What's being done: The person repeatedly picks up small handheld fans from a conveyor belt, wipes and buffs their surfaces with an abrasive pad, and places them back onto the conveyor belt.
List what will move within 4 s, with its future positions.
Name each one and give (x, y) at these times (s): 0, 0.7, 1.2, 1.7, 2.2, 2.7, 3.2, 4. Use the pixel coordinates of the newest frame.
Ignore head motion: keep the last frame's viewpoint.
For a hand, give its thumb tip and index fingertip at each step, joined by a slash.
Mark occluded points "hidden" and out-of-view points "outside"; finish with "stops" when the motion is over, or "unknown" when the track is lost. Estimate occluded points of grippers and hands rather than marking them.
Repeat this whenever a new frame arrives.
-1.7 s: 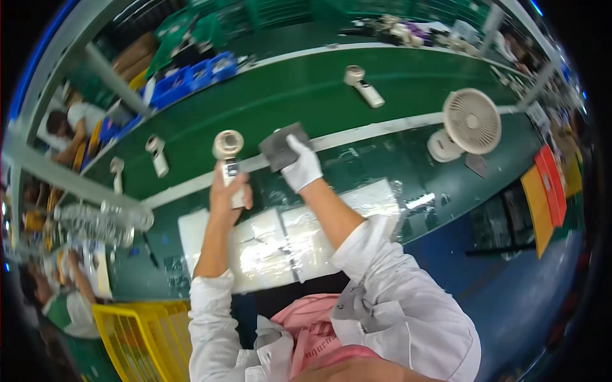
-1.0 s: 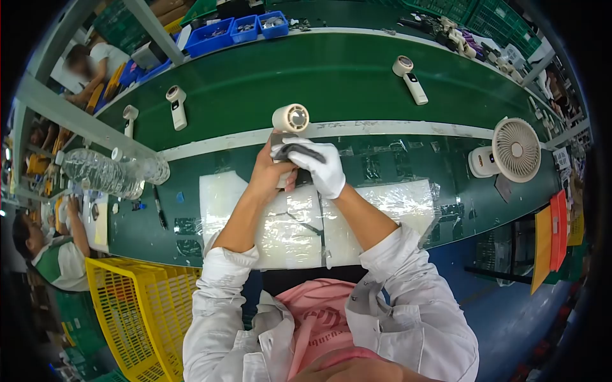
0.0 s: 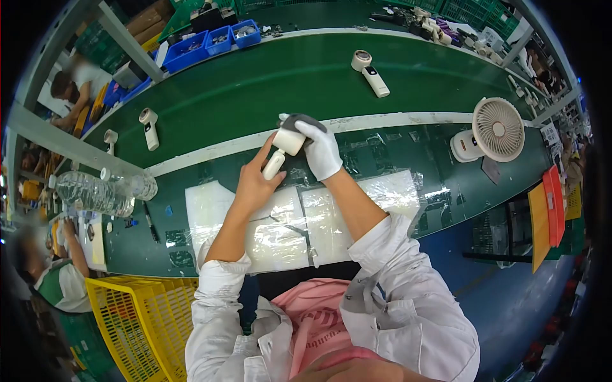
dark gray abrasive pad: (303, 124) (286, 144) (268, 155) (252, 179) (260, 173) (263, 169) (271, 158) (332, 113)
cream handheld fan: (282, 152) (372, 142) (378, 147) (228, 138) (227, 125) (171, 126) (144, 140) (144, 140)
cream handheld fan: (370, 74) (370, 74) (370, 74) (370, 74) (370, 74) (370, 74) (370, 74) (288, 80)
left hand: (285, 175)/(272, 132) (266, 153)/(247, 131) (239, 147)/(247, 133) (196, 134)/(199, 131) (190, 147)/(194, 126) (188, 141)/(191, 132) (214, 129)/(213, 122) (296, 82)/(293, 83)
right hand: (300, 124)/(288, 118) (294, 131)/(282, 127) (265, 157)/(256, 143) (252, 173)/(252, 170) (259, 162)/(259, 162) (262, 157)/(257, 155) (276, 143)/(268, 143) (352, 104)/(346, 99)

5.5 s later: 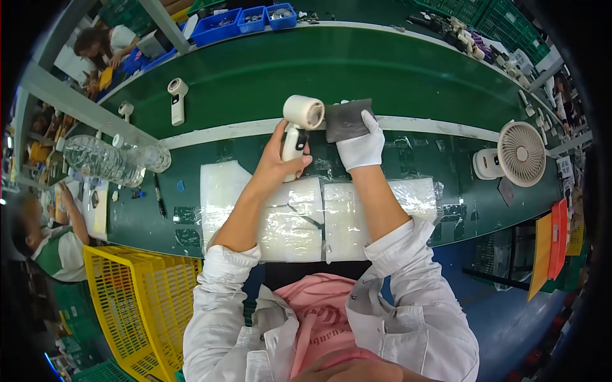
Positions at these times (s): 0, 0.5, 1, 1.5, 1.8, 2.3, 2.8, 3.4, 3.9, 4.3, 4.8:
dark gray abrasive pad: (347, 120) (320, 133) (330, 131) (292, 147) (293, 145) (266, 163) (305, 140) stops
cream handheld fan: (297, 136) (301, 142) (310, 134) (267, 118) (240, 122) (239, 123) (224, 127) (145, 111) stops
left hand: (311, 157)/(296, 118) (308, 163)/(296, 116) (313, 162)/(299, 118) (264, 123)/(258, 106) (234, 121)/(249, 107) (229, 120)/(250, 104) (237, 120)/(233, 114) (216, 117)/(223, 114) (231, 114)/(232, 112) (242, 115)/(243, 115) (256, 125)/(254, 125)
right hand: (366, 111)/(355, 99) (312, 128)/(305, 117) (335, 116)/(319, 107) (286, 147)/(286, 123) (304, 133)/(296, 128) (265, 163)/(257, 144) (318, 126)/(310, 116) stops

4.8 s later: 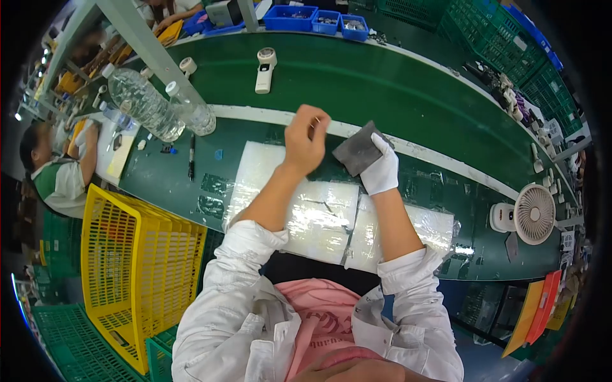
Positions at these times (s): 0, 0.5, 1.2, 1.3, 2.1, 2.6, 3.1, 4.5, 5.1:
left hand: (325, 120)/(323, 118) (468, 273)/(462, 284) (424, 286)/(374, 301) (421, 296)/(396, 269) (446, 270)/(424, 260) (458, 258)/(414, 269) (453, 253)/(402, 278) (448, 260)/(456, 238) (430, 252)/(423, 244)

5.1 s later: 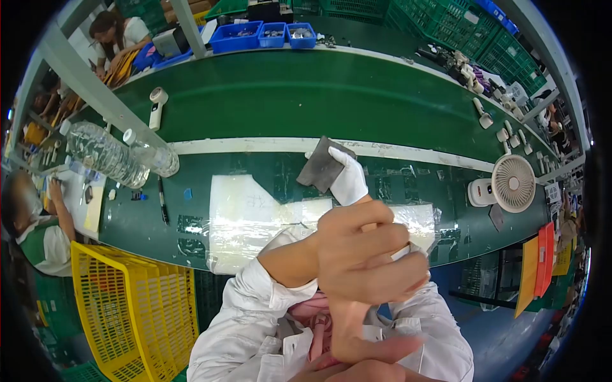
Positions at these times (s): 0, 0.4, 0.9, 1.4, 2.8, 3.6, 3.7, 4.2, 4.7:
left hand: (411, 269)/(402, 267) (414, 246)/(403, 253) (417, 257)/(412, 253) (409, 252)/(408, 257) (408, 254)/(412, 257) (417, 267)/(407, 264) (413, 278)/(411, 267) (411, 294)/(407, 288) (418, 269)/(406, 268)

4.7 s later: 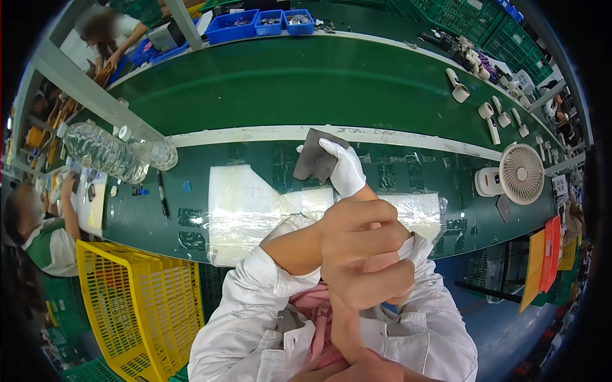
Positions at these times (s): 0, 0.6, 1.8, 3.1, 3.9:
left hand: (416, 271)/(401, 271) (402, 276)/(386, 290) (426, 291)/(428, 303) (440, 321)/(418, 308) (435, 309)/(440, 307)

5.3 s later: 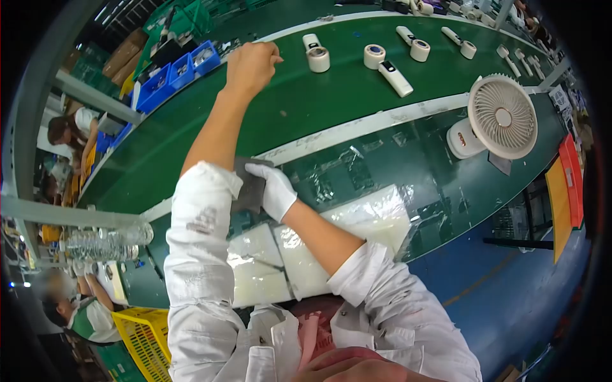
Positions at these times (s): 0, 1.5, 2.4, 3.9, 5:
dark gray abrasive pad: (249, 184) (248, 167) (254, 171) (243, 185) (245, 185)
cream handheld fan: (316, 53) (239, 203) (215, 197) (190, 203) (155, 167)
left hand: (274, 61)/(275, 60) (247, 218)/(234, 183) (231, 213)/(207, 174) (181, 202)/(201, 183) (159, 189)/(165, 185)
right hand: (250, 166)/(241, 165) (244, 171)/(241, 163) (269, 154)/(254, 147) (251, 169)/(243, 164) (253, 167)/(245, 161)

